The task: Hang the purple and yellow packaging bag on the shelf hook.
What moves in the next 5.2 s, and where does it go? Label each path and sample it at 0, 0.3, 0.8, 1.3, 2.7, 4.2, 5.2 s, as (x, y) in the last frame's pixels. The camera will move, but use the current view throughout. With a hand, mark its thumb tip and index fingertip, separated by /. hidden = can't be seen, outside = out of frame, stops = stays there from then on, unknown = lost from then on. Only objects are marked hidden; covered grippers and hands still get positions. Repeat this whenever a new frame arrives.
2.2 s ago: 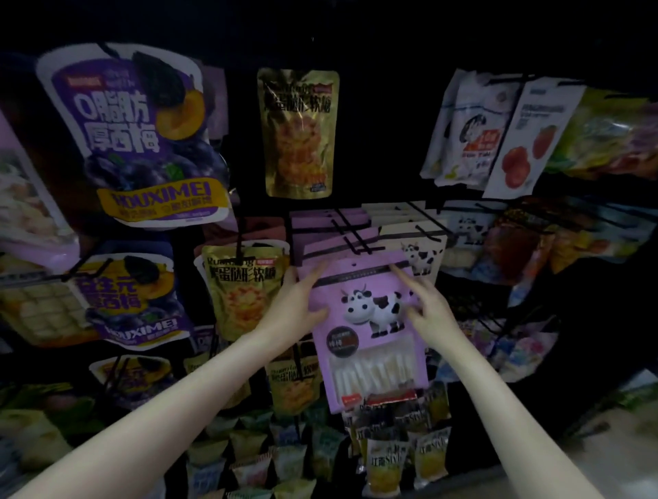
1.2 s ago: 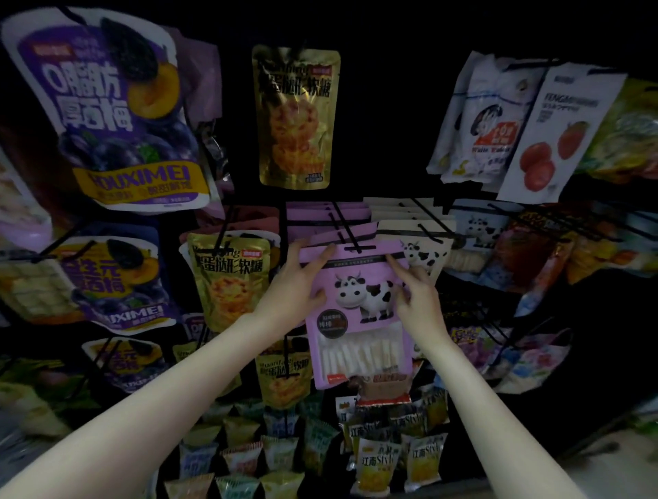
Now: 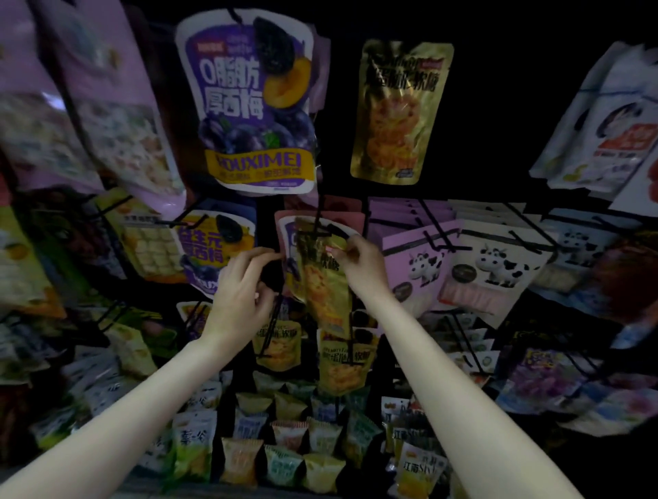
gold egg-tart gummy pouch: (327, 278) (372, 287) (408, 166) (426, 132) (401, 115) (401, 115) hidden
purple and yellow prune bag: (252, 103) (252, 103) (252, 103) (252, 103) (253, 110) (168, 371) (185, 415)
left hand: (267, 279)/(277, 255) (297, 257)/(300, 224) (379, 132)/(379, 72) (403, 92)/(404, 19) (206, 167)/(216, 134) (155, 353)/(159, 287) (165, 381)/(177, 361)
right hand: (332, 245)/(337, 250) (378, 210)/(387, 225) (434, 85)/(437, 54) (450, 61)/outside (280, 104)/(279, 95) (210, 319)/(207, 283) (216, 386)/(201, 364)

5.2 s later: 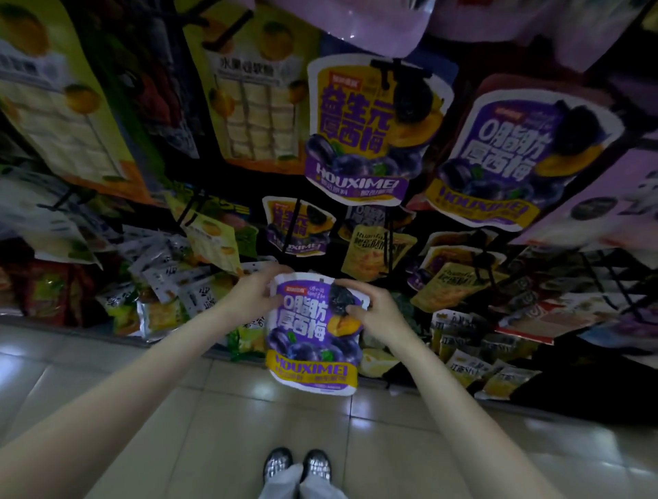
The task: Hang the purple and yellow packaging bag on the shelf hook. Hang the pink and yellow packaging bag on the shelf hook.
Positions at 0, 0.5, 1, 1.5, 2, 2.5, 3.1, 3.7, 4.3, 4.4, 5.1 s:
purple and yellow prune bag: (316, 332) (413, 320) (437, 324) (398, 317) (389, 303) (399, 304) (406, 305) (390, 278) (401, 265) stops
gold egg-tart gummy pouch: (375, 252) (381, 251) (367, 265) (301, 314) (320, 319) (344, 306) (348, 314) (342, 311) (452, 263) (525, 237) outside
left hand: (286, 293)/(292, 270) (368, 241)/(373, 215) (371, 248)/(378, 244) (326, 283)/(334, 286) (326, 285)/(333, 286) (354, 281)/(374, 254) (357, 284)/(383, 265) (345, 283)/(370, 258) (467, 178)/(493, 168) (561, 129)/(609, 55) unknown
right hand: (348, 305)/(333, 280) (427, 302)/(408, 281) (447, 304)/(428, 284) (417, 295)/(394, 279) (407, 291)/(395, 262) (413, 278)/(402, 255) (416, 273)/(399, 259) (414, 263)/(410, 239) (523, 220)/(522, 206) (641, 158)/outside unknown

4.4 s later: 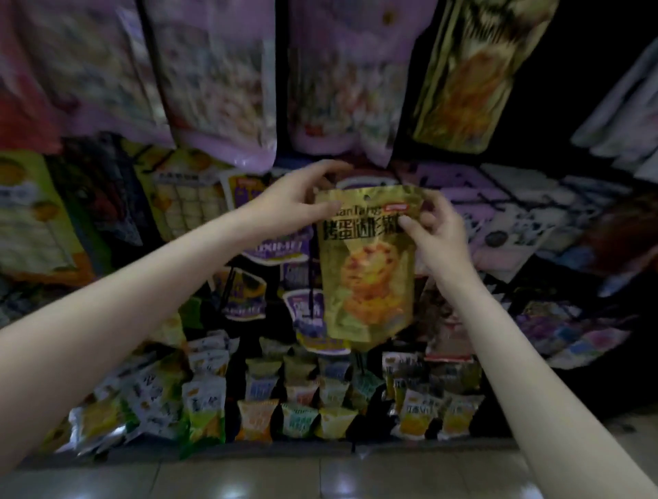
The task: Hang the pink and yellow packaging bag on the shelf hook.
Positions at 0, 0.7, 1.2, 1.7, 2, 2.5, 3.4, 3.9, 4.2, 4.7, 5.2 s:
gold egg-tart gummy pouch: (368, 265) (544, 90) (505, 73) (474, 151) (474, 151) (474, 151) (474, 151) hidden hidden hidden hidden
gold egg-tart gummy pouch: (380, 317) (380, 317) (380, 317) (380, 317) (381, 320) (399, 362) (511, 143) (548, 84) (551, 88) (510, 76) (515, 65)
left hand: (344, 204)/(356, 170) (516, 57)/outside (486, 111)/(506, 76) (425, 277)/(434, 274) (381, 319)/(386, 303) (383, 326)/(393, 313) (539, 30)/outside (552, 44)/outside (556, 41)/outside (461, 93)/(471, 64) (287, 111)/(296, 73)
right hand: (399, 213)/(403, 193) (635, 17)/outside (552, 61)/(570, 4) (454, 281)/(440, 276) (402, 304)/(395, 288) (420, 334)/(412, 332) (589, 77)/(592, 44) (623, 15)/outside outside (534, 79)/(537, 44) (387, 37)/(407, 4)

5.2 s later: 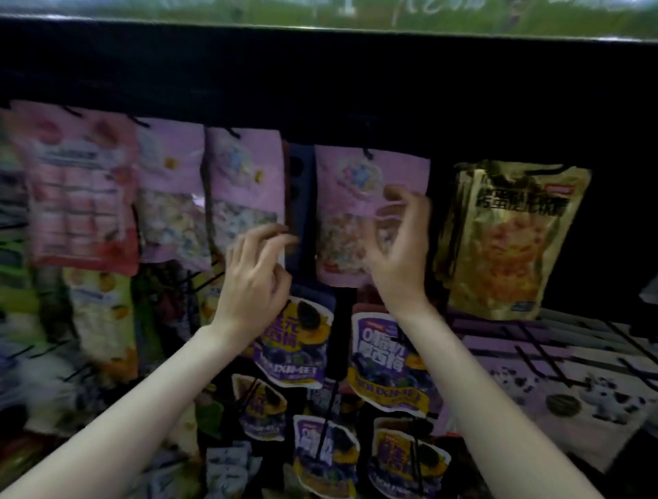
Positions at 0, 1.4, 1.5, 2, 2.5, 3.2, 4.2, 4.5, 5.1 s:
pink star candy bag: (247, 196) (333, 252) (339, 238) (338, 237) (348, 238) (340, 237) (232, 206) stops
pink star candy bag: (172, 196) (172, 196) (172, 196) (172, 196) (172, 196) (172, 196) (166, 198) (128, 185) (265, 267)
left hand: (281, 264)/(292, 236) (309, 241)/(306, 161) (316, 231)/(310, 151) (328, 226)/(310, 139) (351, 203)/(337, 131) (359, 206)/(372, 167) (95, 223)/(90, 177) (51, 189)/(64, 141) (232, 253)/(233, 172)
right hand: (368, 213)/(386, 189) (407, 241)/(422, 182) (411, 227)/(424, 169) (417, 216)/(426, 164) (425, 205)/(436, 156) (402, 223)/(419, 172) (155, 179)/(151, 186) (94, 129)/(92, 142) (278, 226)/(321, 175)

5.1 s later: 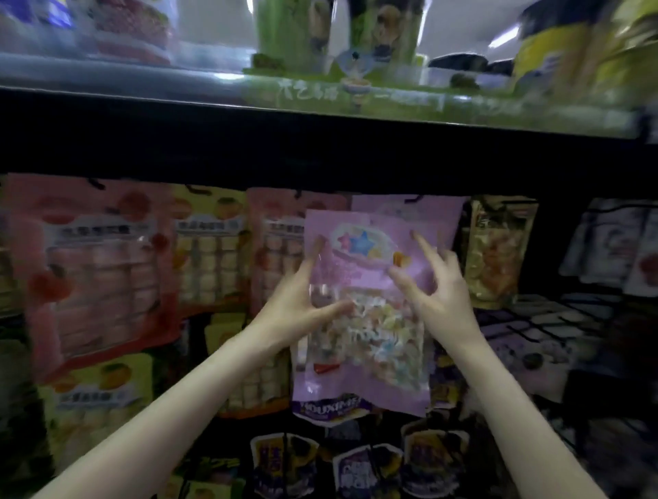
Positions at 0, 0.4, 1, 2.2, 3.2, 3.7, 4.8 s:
pink star candy bag: (365, 309) (434, 277) (412, 269) (380, 262) stops
yellow mango candy bag: (211, 250) (211, 250) (211, 250) (211, 250) (219, 251) (207, 266) (226, 448)
left hand: (358, 301)/(323, 229) (421, 277)/(391, 211) (405, 264)/(375, 211) (185, 328)/(195, 296) (139, 313)/(145, 260) (150, 318)/(157, 268) (205, 406)/(222, 369)
right hand: (390, 270)/(415, 224) (441, 235)/(457, 202) (429, 224)/(433, 198) (277, 269)/(301, 228) (209, 249)/(247, 214) (217, 240)/(228, 179) (253, 421)/(254, 372)

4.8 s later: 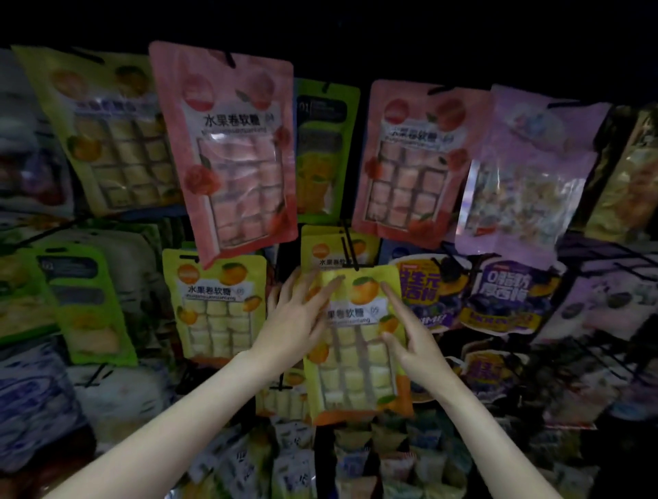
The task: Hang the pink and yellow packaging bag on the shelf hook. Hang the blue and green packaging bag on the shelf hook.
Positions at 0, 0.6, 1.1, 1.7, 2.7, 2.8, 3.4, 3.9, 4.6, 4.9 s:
yellow mango candy bag: (355, 345) (360, 338) (354, 309) (337, 258) (337, 258) (337, 258) (337, 258) (337, 258) hidden hidden
yellow mango candy bag: (216, 307) (216, 307) (216, 307) (221, 309) (273, 365) (312, 372) (363, 324) (354, 307) (346, 281) (337, 282)
left hand: (327, 308)/(338, 277) (344, 301)/(351, 278) (324, 310)/(333, 282) (194, 342)/(196, 308) (228, 328)/(204, 281) (262, 336)/(250, 293) (341, 304)/(347, 272) (341, 302)/(345, 272) (296, 318)/(310, 277) (216, 330)/(222, 302)
right hand: (373, 325)/(378, 282) (380, 320)/(384, 273) (373, 296)/(376, 251) (246, 286)/(254, 276) (298, 296)/(291, 290) (327, 297)/(323, 284) (404, 278)/(384, 272) (392, 270)/(374, 262) (361, 294)/(363, 262) (257, 319)/(260, 284)

